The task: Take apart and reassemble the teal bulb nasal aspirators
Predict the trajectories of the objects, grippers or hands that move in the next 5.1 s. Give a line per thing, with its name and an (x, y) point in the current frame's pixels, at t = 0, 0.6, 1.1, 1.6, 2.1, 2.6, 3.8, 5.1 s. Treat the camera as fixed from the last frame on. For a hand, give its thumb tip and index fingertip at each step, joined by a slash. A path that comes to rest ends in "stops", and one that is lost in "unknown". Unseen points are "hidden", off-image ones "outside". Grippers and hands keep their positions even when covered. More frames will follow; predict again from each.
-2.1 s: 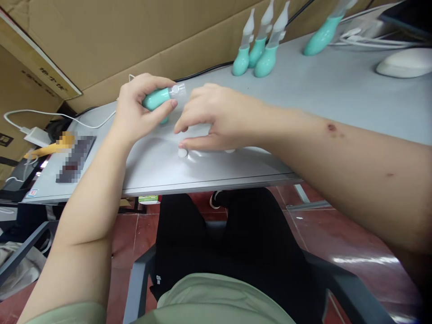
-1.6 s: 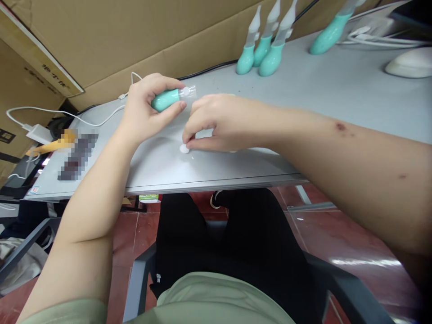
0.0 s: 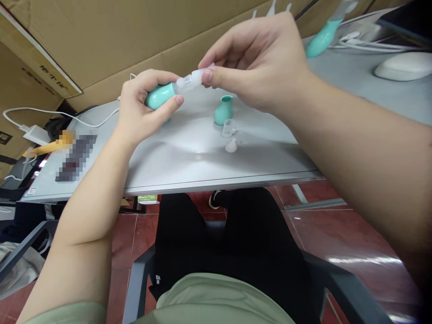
teal aspirator bulb with clear chamber attached: (164, 95) (168, 98) (168, 98) (170, 102) (172, 104) (172, 96) (185, 108) hidden
white pointed nozzle tip: (199, 77) (200, 83) (201, 84) (201, 92) (201, 93) (202, 76) (178, 82) (177, 72)
white pointed nozzle tip: (231, 146) (231, 146) (231, 146) (231, 146) (231, 146) (231, 146) (231, 146) (216, 124)
left hand: (188, 102)/(178, 86) (194, 103)/(182, 91) (194, 101)/(184, 88) (191, 105)/(184, 92) (190, 105)/(185, 92) (195, 95)/(187, 84) (191, 109)/(168, 46) (212, 122)/(202, 127)
right hand: (188, 84)/(203, 72) (192, 93)/(208, 82) (194, 97)/(208, 84) (198, 98)/(206, 93) (200, 97)/(207, 97) (196, 86)/(207, 77) (214, 68)/(203, 63) (223, 116)/(238, 105)

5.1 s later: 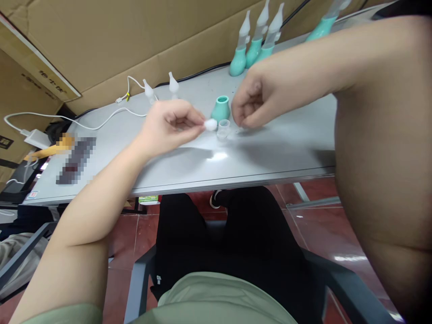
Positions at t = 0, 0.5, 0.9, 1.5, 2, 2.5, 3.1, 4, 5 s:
white pointed nozzle tip: (210, 125) (189, 91) stops
small clear nozzle insert: hidden (209, 83) (199, 83) (195, 86) (196, 83) (194, 82) (196, 86) stops
left hand: (206, 124)/(197, 128) (184, 95)/(178, 86) (188, 95)/(180, 86) (188, 93)/(177, 86) (189, 92)/(177, 86) (187, 95)/(178, 85) (191, 96)/(185, 86) (186, 99)/(183, 87) (188, 96)/(182, 87)
right hand: (217, 117)/(232, 106) (210, 86)/(204, 81) (198, 86)/(194, 80) (194, 85)/(185, 87) (194, 83)/(195, 78) (187, 83)/(192, 78) (193, 92)/(198, 84) (191, 89)/(196, 87) (193, 83)/(195, 89)

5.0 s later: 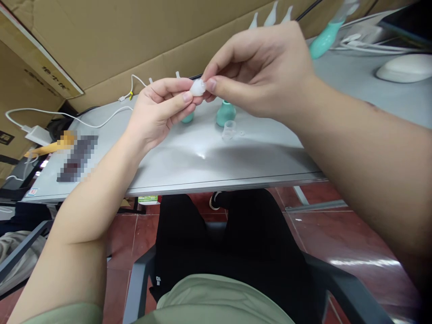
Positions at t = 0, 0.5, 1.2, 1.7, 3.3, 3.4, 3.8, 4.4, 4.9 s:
white pointed nozzle tip: (197, 88) (198, 88) (199, 96) (200, 101) (199, 130) (200, 134) (202, 137) (204, 141) (206, 144)
clear plastic collection chamber: (229, 131) (229, 131) (229, 131) (229, 131) (229, 131) (229, 131) (229, 131) (223, 124) (191, 89)
small translucent valve cap: hidden hidden hidden hidden (233, 138) (233, 138) (233, 138) (238, 130) (215, 88)
left hand: (196, 95)/(190, 86) (192, 100)/(191, 87) (196, 107)/(191, 96) (199, 105)/(192, 103) (196, 133)/(201, 129) (194, 137)/(204, 135) (214, 134)/(224, 121) (218, 123)/(224, 120) (191, 84)/(189, 74)
right hand: (203, 82)/(205, 88) (205, 84)/(208, 90) (193, 100)/(206, 88) (198, 106)/(207, 96) unknown

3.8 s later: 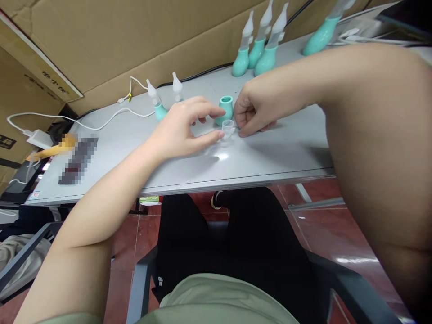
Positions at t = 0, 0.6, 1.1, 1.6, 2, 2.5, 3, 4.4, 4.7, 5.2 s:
clear plastic collection chamber: (228, 130) (224, 123) (191, 89) (197, 96) (199, 97) (199, 99) (199, 100) (201, 96) (201, 98) (201, 99)
small translucent valve cap: (236, 136) (239, 129) (217, 88) (206, 88) (206, 92) (207, 97) (206, 98) hidden hidden hidden
left hand: (215, 134)/(225, 120) (219, 123)/(225, 119) (191, 85)/(188, 74) (196, 89)/(195, 80) (199, 86)/(198, 81) (198, 88)/(200, 79) (200, 89)/(200, 82) (202, 96)/(197, 93) stops
right hand: (244, 132)/(247, 130) (251, 124)/(246, 119) (214, 93)/(216, 79) (197, 91)/(205, 80) (201, 94)/(204, 85) (206, 98)/(204, 89) (199, 100)/(206, 91) (197, 104)/(203, 95) (197, 103)/(207, 98) (198, 104)/(209, 99)

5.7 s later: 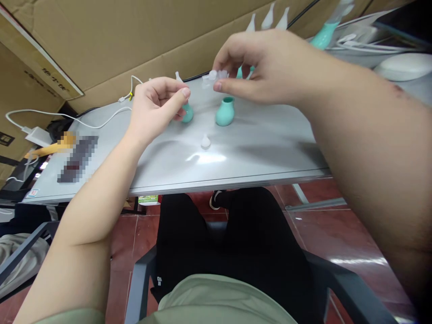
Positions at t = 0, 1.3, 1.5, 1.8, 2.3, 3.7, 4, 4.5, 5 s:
teal aspirator bulb: (225, 112) (197, 99) (196, 97) (194, 98) (193, 95) (178, 102) stops
clear plastic collection chamber: (214, 79) (224, 39) (222, 38) (225, 48) (214, 65) (204, 99) (204, 103) (204, 99) (204, 103)
small translucent valve cap: (213, 75) (230, 33) (230, 31) (234, 45) hidden hidden hidden hidden hidden
left hand: (189, 90)/(184, 94) (206, 106)/(199, 98) (206, 105)/(199, 95) (205, 106)/(197, 97) (199, 111)/(196, 95) (198, 105)/(186, 102) (200, 106)/(188, 103) (200, 102)/(188, 99) (200, 109)/(189, 103)
right hand: (216, 90)/(218, 78) (213, 60)/(236, 39) (211, 58)/(223, 47) (213, 71)/(230, 50) (213, 75)/(221, 54) (201, 108)/(209, 99) (201, 110)/(208, 102) (200, 108)/(207, 100) (200, 113)/(206, 104)

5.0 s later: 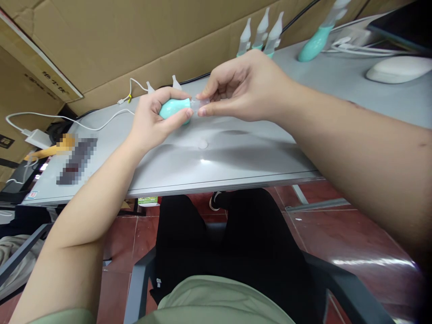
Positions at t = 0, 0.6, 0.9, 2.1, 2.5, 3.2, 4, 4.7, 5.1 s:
white pointed nozzle tip: (203, 144) (203, 144) (201, 142) (201, 94) (202, 100) (202, 104) (201, 105) (206, 80) (222, 49)
teal aspirator bulb: (175, 108) (169, 103) (166, 102) (169, 109) (169, 111) (171, 114) (173, 115) (177, 111) (201, 94)
clear plastic collection chamber: (199, 106) (195, 97) (188, 89) (190, 100) (190, 104) (191, 107) (191, 109) (193, 97) (212, 72)
small translucent valve cap: hidden (194, 107) (190, 95) (191, 106) hidden hidden hidden hidden hidden
left hand: (195, 112)/(185, 106) (191, 104)/(180, 97) (184, 99)/(179, 90) (194, 109)/(186, 107) (194, 115)/(189, 109) (192, 119)/(189, 111) (194, 119)/(190, 112) (197, 100)/(192, 116) (174, 84)/(169, 90)
right hand: (195, 116)/(201, 108) (196, 113)/(202, 97) (204, 147)/(200, 139) (200, 101)/(198, 94) (201, 104)/(205, 101) (202, 108)/(206, 106) (201, 110)/(207, 110) (196, 111)/(197, 97) (200, 78)/(217, 74)

